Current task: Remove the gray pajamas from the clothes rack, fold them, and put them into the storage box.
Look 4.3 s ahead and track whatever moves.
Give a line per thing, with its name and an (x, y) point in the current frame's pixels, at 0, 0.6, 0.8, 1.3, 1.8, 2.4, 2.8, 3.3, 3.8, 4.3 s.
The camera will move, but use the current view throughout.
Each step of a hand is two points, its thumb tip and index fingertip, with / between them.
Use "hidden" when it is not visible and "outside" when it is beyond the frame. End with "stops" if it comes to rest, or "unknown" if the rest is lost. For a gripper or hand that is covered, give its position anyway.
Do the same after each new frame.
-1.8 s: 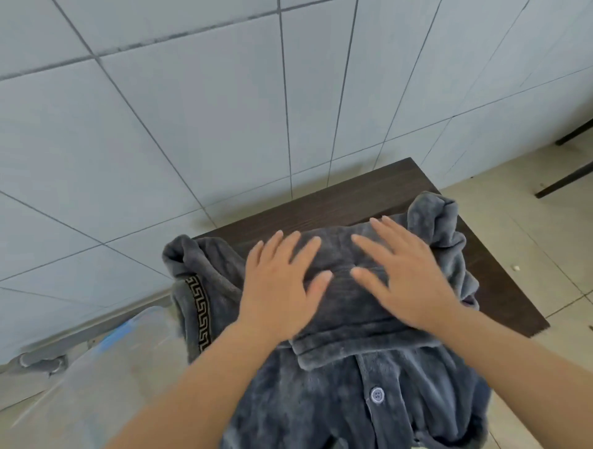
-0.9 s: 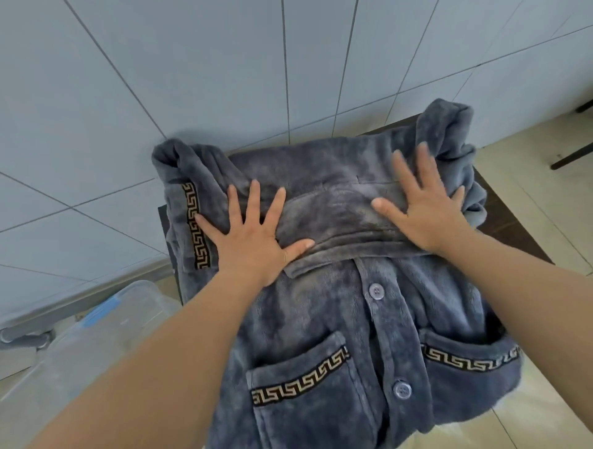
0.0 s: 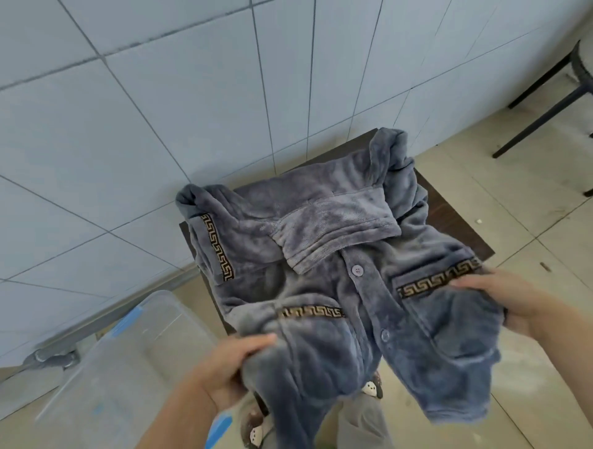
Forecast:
dark gray fleece pajama top: (334, 273) (340, 240) (316, 220) (316, 216) (322, 204) (338, 241) (331, 239) (330, 230) (332, 236) (333, 246)
left hand: (283, 348)/(288, 346) (210, 246)/(219, 245) (220, 221)/(212, 237) (287, 234)/(303, 199) (210, 206)/(189, 222) (222, 268)/(211, 280) (256, 221)/(266, 221) (220, 192)/(197, 203) (261, 217)/(247, 199) (249, 236)/(233, 256)
right hand: (444, 283)/(437, 275) (506, 155)/(475, 190) (429, 172)/(434, 181) (390, 208)/(392, 208) (419, 156)/(421, 179) (452, 215)/(463, 223) (392, 176)/(412, 173) (416, 144)/(436, 147) (383, 189)/(393, 168) (394, 204)/(414, 210)

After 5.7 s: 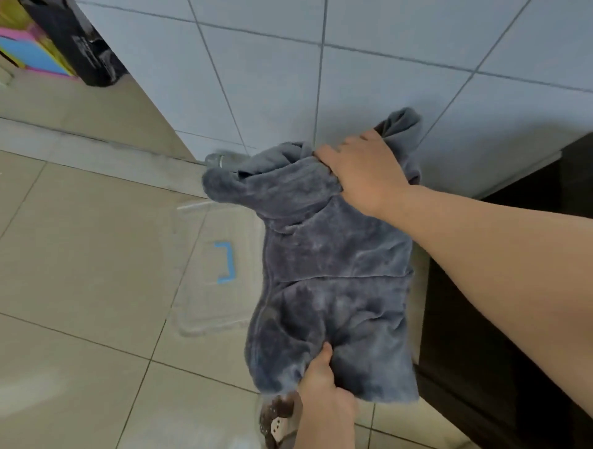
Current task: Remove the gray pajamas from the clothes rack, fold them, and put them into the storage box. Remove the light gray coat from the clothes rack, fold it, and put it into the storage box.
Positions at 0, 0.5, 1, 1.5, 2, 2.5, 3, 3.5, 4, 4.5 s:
dark gray fleece pajama top: (329, 268) (317, 284) (311, 270) (312, 284) (311, 285) (322, 280) (322, 280) hidden hidden hidden
right hand: (333, 165)/(318, 152) (318, 217)/(304, 206) (316, 258)/(309, 244) (304, 280)/(296, 235) (317, 319)/(317, 275) (338, 354)/(333, 332) (536, 357)/(494, 314) unknown

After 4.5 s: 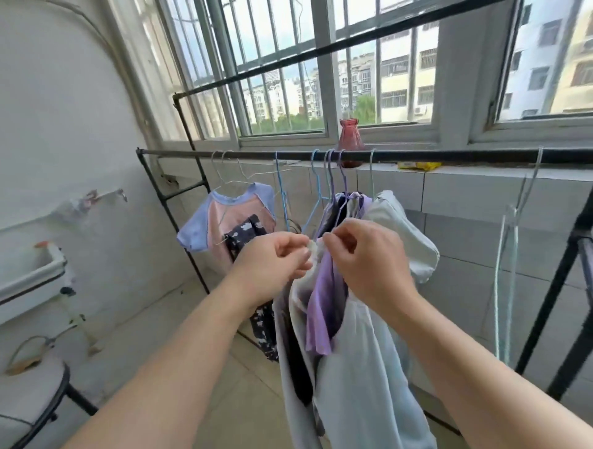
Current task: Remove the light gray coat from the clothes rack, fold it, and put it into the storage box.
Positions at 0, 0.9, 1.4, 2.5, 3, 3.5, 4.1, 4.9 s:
light gray coat: (371, 333) (395, 329) (409, 334) (405, 357) (397, 426) outside outside hidden
left hand: (306, 255)/(310, 244) (334, 268)/(333, 244) (392, 289)/(396, 275) (347, 289)/(360, 287) (349, 378)/(366, 348) outside unknown
right hand: (329, 232)/(337, 245) (400, 287)/(377, 275) (412, 288)/(405, 292) (422, 324)/(415, 333) (360, 367)/(358, 362) outside unknown

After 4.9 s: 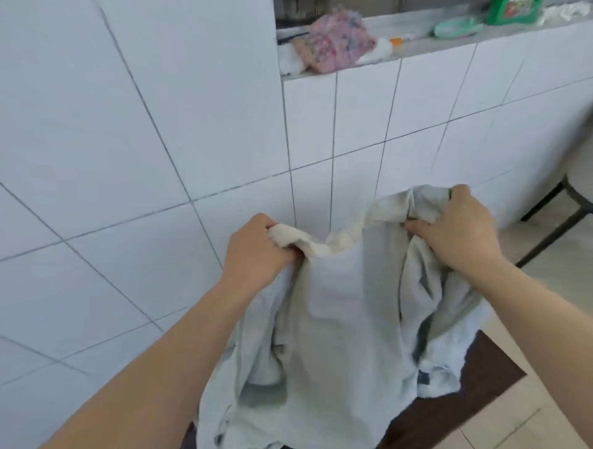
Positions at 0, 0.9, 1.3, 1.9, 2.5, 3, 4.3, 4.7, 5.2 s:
light gray coat: (343, 329) (311, 364) (347, 416) (339, 443) (335, 443) outside outside outside outside
left hand: (298, 250)/(283, 234) (243, 299)/(246, 301) (346, 361)/(347, 346) (360, 419)/(341, 392) (261, 370)/(259, 377) (311, 422)/(323, 398) (299, 412)/(309, 423) (301, 409)/(280, 391) (288, 409)/(292, 383)
right hand: (408, 221)/(439, 201) (329, 291)/(328, 293) unknown

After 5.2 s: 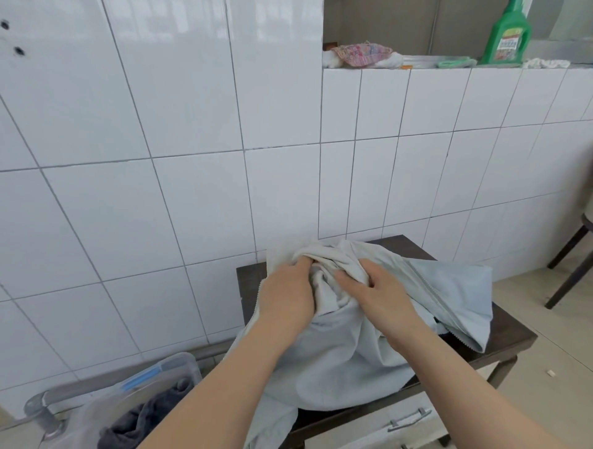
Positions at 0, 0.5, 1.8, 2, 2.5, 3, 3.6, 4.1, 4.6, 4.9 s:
light gray coat: (343, 333) (345, 330) (341, 327) (346, 329) (346, 304) (360, 290) (351, 299) stops
left hand: (304, 279)/(309, 265) (299, 282)/(318, 251) (337, 281)/(341, 284) (345, 281)/(356, 272) (277, 260)/(281, 267) (332, 262)/(330, 255) (338, 285)/(348, 274) (300, 279)/(311, 267) (344, 294)/(357, 295) (330, 271)/(337, 291)
right hand: (336, 270)/(347, 284) (346, 254)/(352, 259) (338, 305)/(336, 295) (359, 297)/(354, 301) (500, 185)/(501, 177) (468, 242)/(466, 238) (367, 288)/(364, 299) (342, 308)/(353, 289) (356, 313)/(353, 286) (377, 303)/(358, 290)

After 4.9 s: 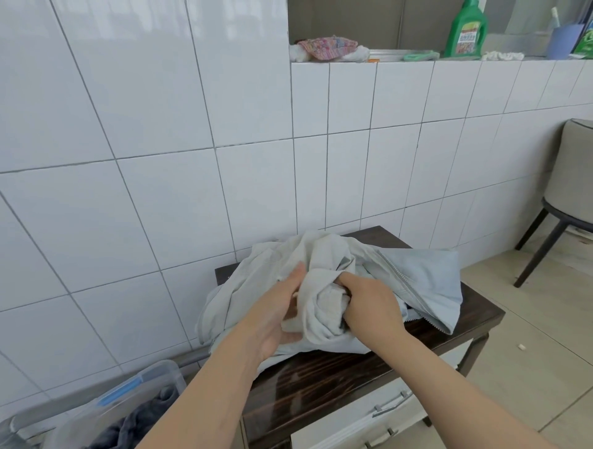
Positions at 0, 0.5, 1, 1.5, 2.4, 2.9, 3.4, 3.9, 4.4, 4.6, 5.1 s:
light gray coat: (324, 292) (334, 285) (331, 285) (325, 301) (339, 291) (333, 297) (324, 316) (397, 204) (360, 292) (356, 291) (349, 299)
left hand: (306, 264)/(314, 284) (270, 239)/(270, 231) (324, 252)/(264, 253) (283, 298)/(281, 288) (365, 260)/(345, 235) (300, 237)/(305, 232) (269, 314)/(245, 303) (373, 127)/(389, 99) (309, 261)/(290, 234) (336, 257)/(333, 234) (310, 240)/(322, 236)
right hand: (354, 293)/(335, 281) (530, 269)/(535, 270) (306, 337)/(290, 308) (365, 273)/(374, 265) (372, 215)/(355, 220) (382, 240)/(394, 245) (351, 309)/(358, 286) (425, 181)/(415, 188) (373, 247)/(371, 247) (362, 220)/(349, 227) (376, 241)/(398, 212)

